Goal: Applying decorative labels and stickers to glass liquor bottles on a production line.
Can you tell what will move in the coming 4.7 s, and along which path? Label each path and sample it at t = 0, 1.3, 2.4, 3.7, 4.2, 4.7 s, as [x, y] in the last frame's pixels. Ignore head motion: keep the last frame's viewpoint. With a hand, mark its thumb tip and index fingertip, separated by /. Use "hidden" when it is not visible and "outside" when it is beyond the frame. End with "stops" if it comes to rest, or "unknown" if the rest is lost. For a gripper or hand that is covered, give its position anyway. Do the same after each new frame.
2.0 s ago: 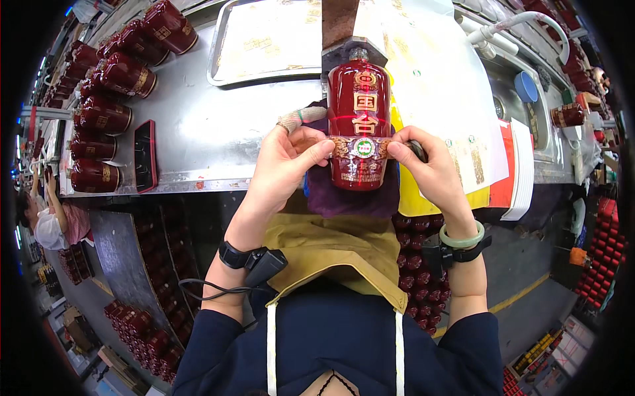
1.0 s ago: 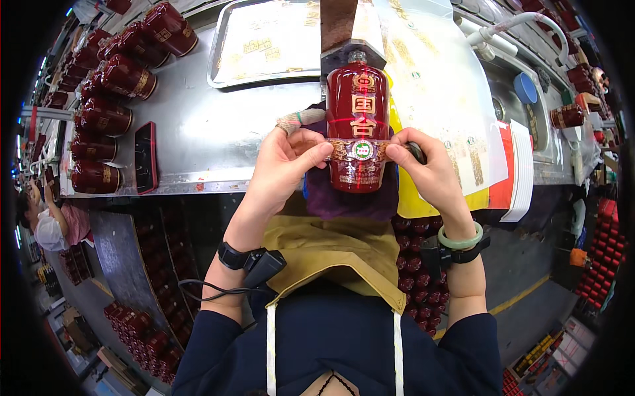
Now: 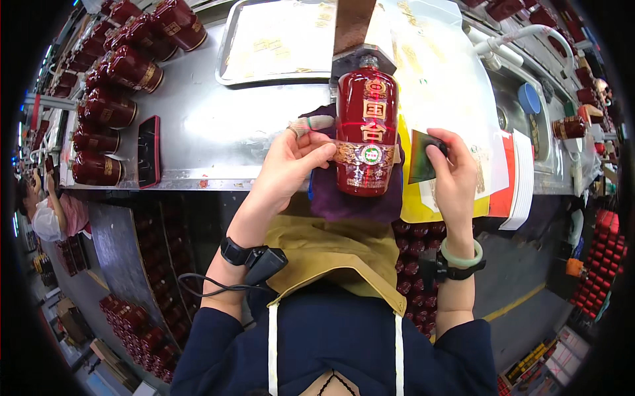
dark green scraper card: [425, 156] [408, 168] [413, 168] [432, 172] [409, 167] [411, 167]
left hand: [332, 145]/[320, 135] [341, 175]/[328, 124] [353, 165]/[331, 114] [348, 184]/[331, 135] [342, 188]/[342, 149] [361, 201]/[354, 152]
right hand: [431, 148]/[430, 132] [361, 191]/[399, 126] [375, 171]/[397, 121] [403, 159]/[412, 137] [376, 158]/[386, 132] [387, 156]/[390, 132]

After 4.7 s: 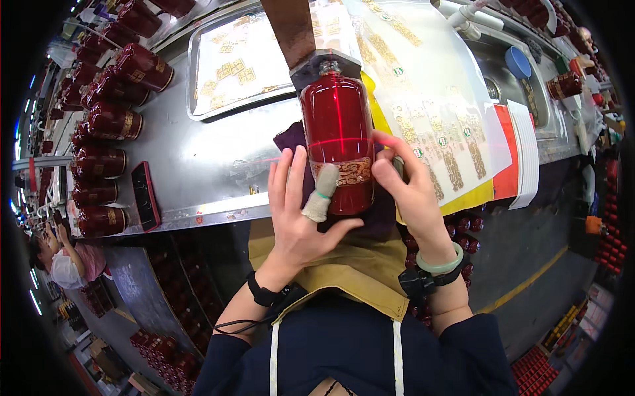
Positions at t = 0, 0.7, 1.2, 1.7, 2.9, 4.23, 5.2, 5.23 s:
gold band label with green emblem: [347, 172] [344, 170] [347, 169] [350, 169] [344, 173] [362, 170] [343, 169] [342, 169]
dark green scraper card: [399, 170] [402, 159] [395, 162] [402, 169] [384, 179] [398, 159] [324, 187] [335, 157]
left hand: [353, 213]/[334, 167] [346, 194]/[310, 143] [341, 197]/[301, 141] [355, 208]/[305, 137] [365, 171]/[302, 124] [365, 217]/[345, 160] [347, 200]/[285, 146] [348, 199]/[285, 146]
right hand: [369, 165]/[372, 135] [405, 148]/[407, 134] [401, 149]/[403, 139] [412, 156]/[409, 144] [391, 164]/[390, 152] [388, 147]/[392, 126] [351, 185]/[331, 179] [360, 170]/[340, 164]

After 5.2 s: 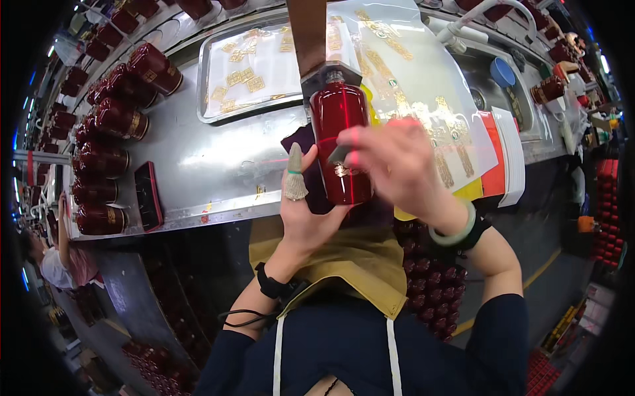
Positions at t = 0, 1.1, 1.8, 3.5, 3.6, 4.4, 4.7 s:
dark green scraper card: [341, 154] [359, 80] [356, 231] [382, 178] [380, 181] [365, 190] [369, 175]
left hand: [349, 198]/[296, 146] [341, 199]/[315, 151] [348, 202]/[326, 150] [356, 211]/[337, 164] [352, 215]/[346, 175] [346, 191]/[320, 149] [346, 195]/[322, 150]
right hand: [362, 167]/[346, 159] [362, 93]/[358, 82] [377, 226]/[373, 220] [396, 185]/[392, 179] [393, 190]/[387, 188] [380, 205]/[365, 197] [381, 193]/[368, 185]

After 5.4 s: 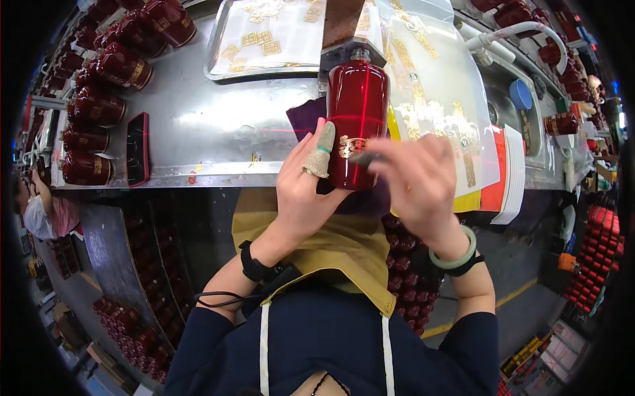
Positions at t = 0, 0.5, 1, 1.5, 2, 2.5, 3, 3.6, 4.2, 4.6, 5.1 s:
gold band label with green emblem: [352, 148] [353, 148] [363, 149] [365, 149] [362, 150] [362, 151] [355, 152] [357, 151] [355, 152] [352, 152] [357, 153]
dark green scraper card: [365, 158] [433, 124] [417, 128] [424, 136] [402, 191] [392, 199] [377, 207] [381, 201] [382, 200] stops
left hand: [352, 179]/[332, 125] [349, 171]/[369, 137] [347, 179]/[337, 133] [349, 138]/[334, 105] [341, 154]/[327, 103] [342, 154]/[327, 99] [334, 151]/[316, 117] [334, 161]/[325, 110] [339, 156]/[308, 107] [363, 147]/[322, 102] [358, 142]/[323, 100]
right hand: [379, 165]/[374, 148] [430, 126]/[437, 113] [415, 129]/[423, 115] [423, 137]/[432, 125] [365, 194]/[395, 166] [361, 185]/[390, 183] [351, 189]/[375, 186] [347, 188]/[380, 183] [347, 187]/[381, 183] [351, 188]/[380, 183] [355, 188]/[381, 184]

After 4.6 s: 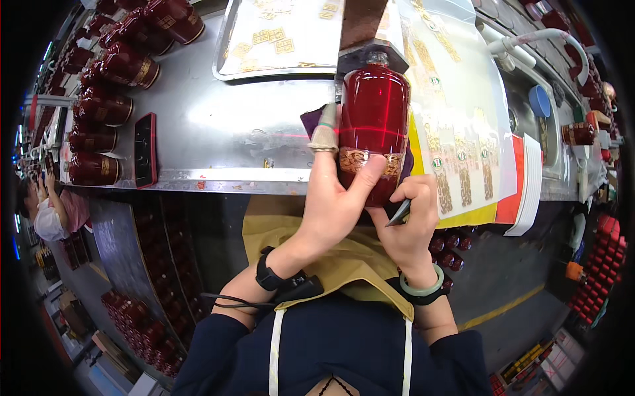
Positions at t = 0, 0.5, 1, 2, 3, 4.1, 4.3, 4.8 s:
gold band label with green emblem: [369, 163] [375, 164] [377, 166] [372, 163] [370, 164] [379, 165] [381, 164] [384, 161]
dark green scraper card: [400, 213] [403, 212] [402, 211] [418, 175] [417, 176] [408, 181] [388, 178] [387, 180]
left hand: [382, 159]/[338, 107] [376, 155]/[339, 105] [369, 152]/[341, 104] [385, 191]/[337, 110] [400, 173]/[337, 99] [364, 154]/[357, 122] [321, 156]/[351, 118] [370, 185]/[357, 131]
right hand: [366, 199]/[397, 197] [371, 199]/[398, 198] [371, 200]/[397, 194] [427, 172]/[434, 154] [427, 172]/[435, 154] [413, 173]/[420, 156] [388, 169]/[396, 153] [394, 207]/[386, 195]

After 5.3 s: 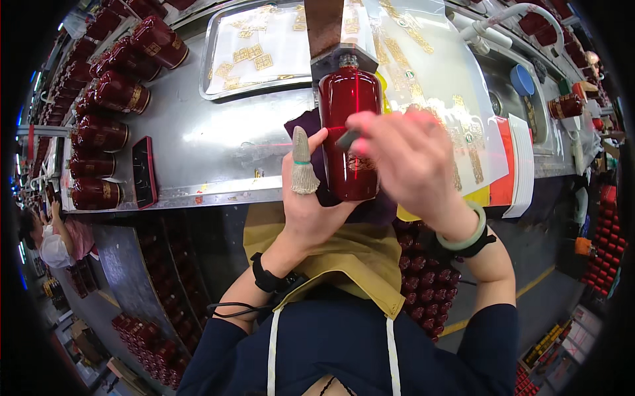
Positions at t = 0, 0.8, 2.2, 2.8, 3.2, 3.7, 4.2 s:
dark green scraper card: [348, 139] [432, 99] [432, 124] [367, 165] [430, 128] [370, 60] [350, 192]
left hand: [361, 184]/[317, 132] [360, 174]/[382, 148] [349, 188]/[349, 144] [353, 188]/[334, 145] [361, 192]/[373, 173] [346, 187]/[313, 133] [344, 185]/[319, 132]
right hand: [360, 145]/[360, 125] [429, 100]/[436, 84] [426, 122]/[442, 108] [381, 173]/[382, 158] [425, 130]/[436, 115] [379, 64]/[377, 53] [369, 197]/[355, 202]

